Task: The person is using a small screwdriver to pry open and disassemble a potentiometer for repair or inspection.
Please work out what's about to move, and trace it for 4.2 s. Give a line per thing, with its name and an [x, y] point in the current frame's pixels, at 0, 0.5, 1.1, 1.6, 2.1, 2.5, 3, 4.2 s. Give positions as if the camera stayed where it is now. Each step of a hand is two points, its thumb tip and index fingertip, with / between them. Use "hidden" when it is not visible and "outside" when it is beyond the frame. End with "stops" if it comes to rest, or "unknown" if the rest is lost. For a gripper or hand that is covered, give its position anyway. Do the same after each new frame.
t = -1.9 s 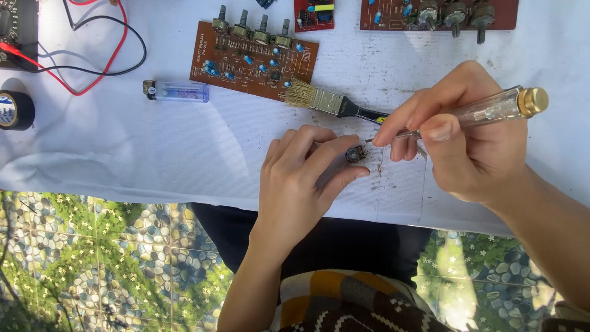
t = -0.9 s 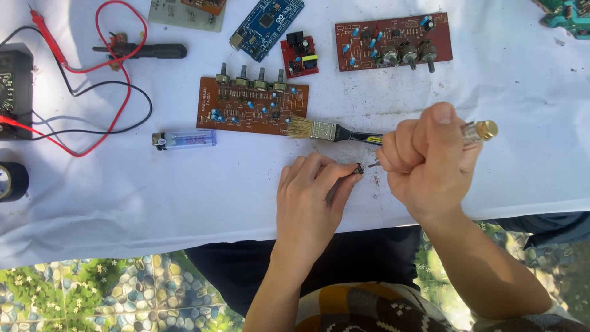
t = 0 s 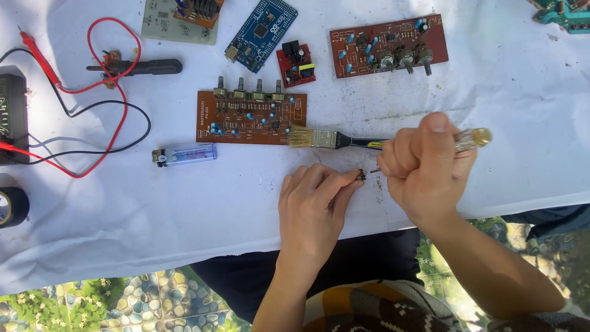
clear-handled screwdriver with gold cap: [431, 153] [425, 154] [448, 153] [429, 157] [424, 149] [419, 159] [441, 157] [435, 172]
small metal potentiometer: [360, 175] [361, 173] [363, 173] [367, 173] [368, 174] [366, 175] [365, 177] [369, 184]
left hand: [358, 180]/[361, 174] [360, 176]/[362, 170] [361, 180]/[359, 170] [368, 177]/[366, 172] [370, 178]/[366, 176] [365, 178]/[365, 175] [364, 182]/[363, 177] [366, 189]/[367, 185]
right hand: [440, 115]/[433, 172] [428, 120]/[424, 165] [452, 121]/[448, 167] [432, 118]/[423, 173] [423, 105]/[419, 163] [415, 118]/[410, 175] [457, 112]/[434, 173] [445, 125]/[423, 187]

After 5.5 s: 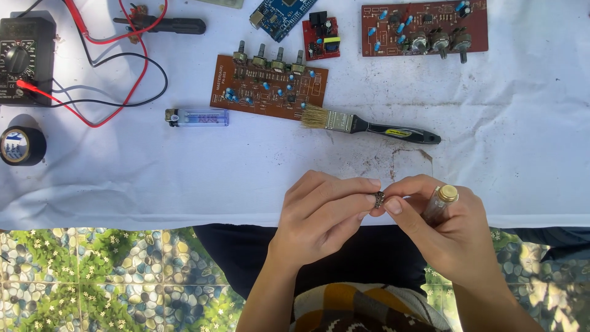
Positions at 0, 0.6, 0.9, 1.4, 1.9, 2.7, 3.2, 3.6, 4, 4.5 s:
clear-handled screwdriver with gold cap: [435, 210] [422, 188] [407, 199] [420, 187] [456, 172] [398, 176] [322, 318] [519, 244] [503, 255] outside
small metal potentiometer: [378, 199] [330, 184] [328, 183] [305, 183] [280, 184] [268, 208] [289, 261] [305, 300] [304, 285] [335, 191]
left hand: [367, 210]/[372, 203] [326, 190]/[317, 184] [325, 190]/[314, 182] [304, 191]/[291, 182] [275, 190]/[265, 181] [263, 218]/[258, 201] outside [307, 316]/[286, 297] [299, 298]/[288, 277] [332, 192]/[323, 183]
right hand: [393, 205]/[384, 200] [420, 190]/[394, 159] [398, 193]/[381, 167] [398, 186]/[382, 161] [415, 167]/[418, 161] [401, 162]/[400, 152] [288, 305]/[281, 294] [494, 229]/[518, 211] [478, 233]/[496, 219] [513, 323]/[519, 304]

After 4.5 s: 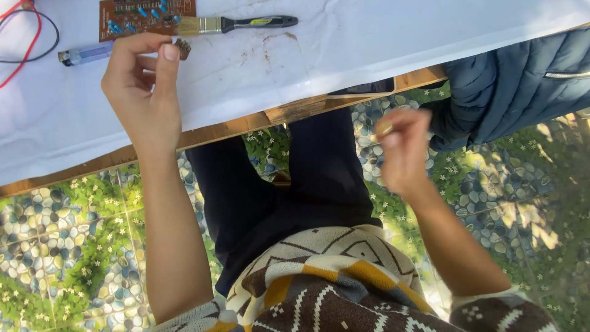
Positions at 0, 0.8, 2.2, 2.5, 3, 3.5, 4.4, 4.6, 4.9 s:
clear-handled screwdriver with gold cap: [395, 131] hidden outside stops
small metal potentiometer: [182, 49] [180, 35] [206, 61] [212, 64] stops
left hand: [176, 47]/[168, 44] [181, 43]/[170, 33] [194, 59]/[188, 54] [201, 64]/[192, 56] [203, 62]/[195, 65] [204, 63]/[187, 64] [202, 63]/[192, 62] stops
right hand: [389, 133]/[393, 121] [255, 2]/outside [224, 76]/[221, 65] [229, 82]/[227, 62] [234, 79]/[232, 59] [233, 83]/[230, 62] [234, 73]/[233, 59] stops

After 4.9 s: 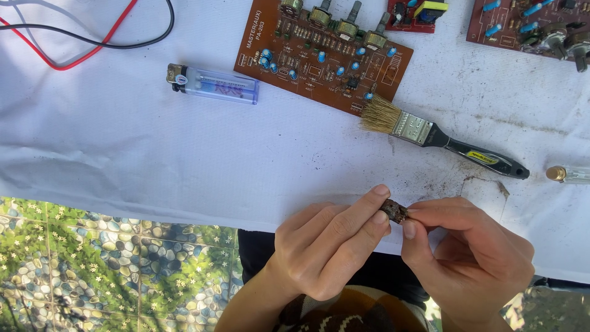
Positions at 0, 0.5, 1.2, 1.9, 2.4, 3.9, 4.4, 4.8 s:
clear-handled screwdriver with gold cap: [580, 174] [580, 174] [580, 174] [580, 174] [580, 174] outside outside outside
small metal potentiometer: [394, 211] [395, 211] [396, 212] [397, 209] [394, 209] [400, 200] stops
left hand: [384, 218]/[380, 219] [383, 216]/[379, 220] [383, 217]/[379, 220] [384, 216]/[380, 219] [385, 217]/[375, 211] [392, 207]/[404, 193] [392, 210]/[396, 198] [395, 208]/[399, 197]
right hand: [402, 222]/[418, 211] [401, 224]/[419, 212] [402, 221]/[419, 211] [405, 219]/[419, 208] [413, 225]/[415, 208] outside unknown

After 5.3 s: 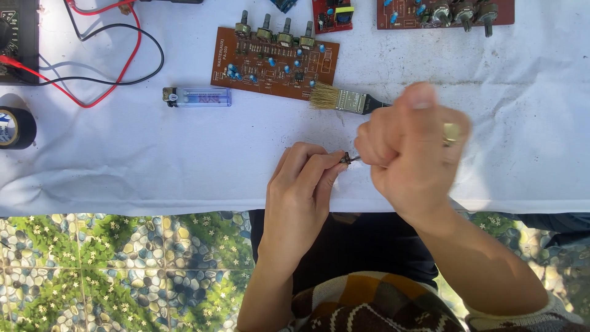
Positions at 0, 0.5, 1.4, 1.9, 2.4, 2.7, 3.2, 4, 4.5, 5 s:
clear-handled screwdriver with gold cap: [407, 146] [413, 145] [415, 144] [427, 151] [424, 159] [400, 150] [399, 152] [403, 147] [399, 144] [403, 147]
right hand: [415, 100]/[416, 151] [411, 96]/[416, 152] [413, 97]/[419, 154] [441, 102]/[437, 159] [438, 109]/[440, 160] [407, 96]/[415, 154] [405, 99]/[413, 155] [414, 97]/[421, 151] [397, 92]/[412, 146] [418, 96]/[417, 149]

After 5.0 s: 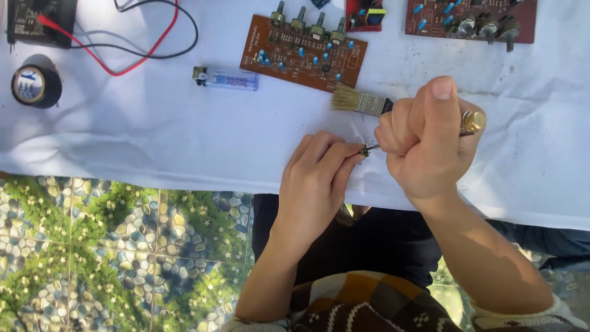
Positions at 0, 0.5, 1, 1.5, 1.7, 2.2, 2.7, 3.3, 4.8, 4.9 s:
clear-handled screwdriver with gold cap: [426, 134] [446, 134] [488, 134] [469, 143] [471, 142] [445, 137] [452, 141] [464, 137] [455, 143] [460, 145]
small metal potentiometer: [363, 151] [362, 150] [355, 152] [356, 150] [353, 148] [355, 136] [353, 150] [354, 153] hidden [349, 155]
left hand: [358, 157]/[359, 150] [358, 158]/[361, 147] [350, 157]/[355, 144] [355, 160]/[354, 148] [356, 158]/[348, 146] [349, 151]/[350, 140] [349, 163]/[346, 153] [372, 171]/[368, 151] [358, 163]/[364, 151] [363, 167]/[366, 140]
right hand: [443, 88]/[436, 141] [451, 94]/[451, 138] [532, 116]/[504, 149] [508, 141]/[502, 157] [508, 139]/[503, 157] [488, 106]/[468, 147] [494, 108]/[462, 129] [514, 138]/[462, 133] [490, 134]/[454, 135] [502, 132]/[452, 135]

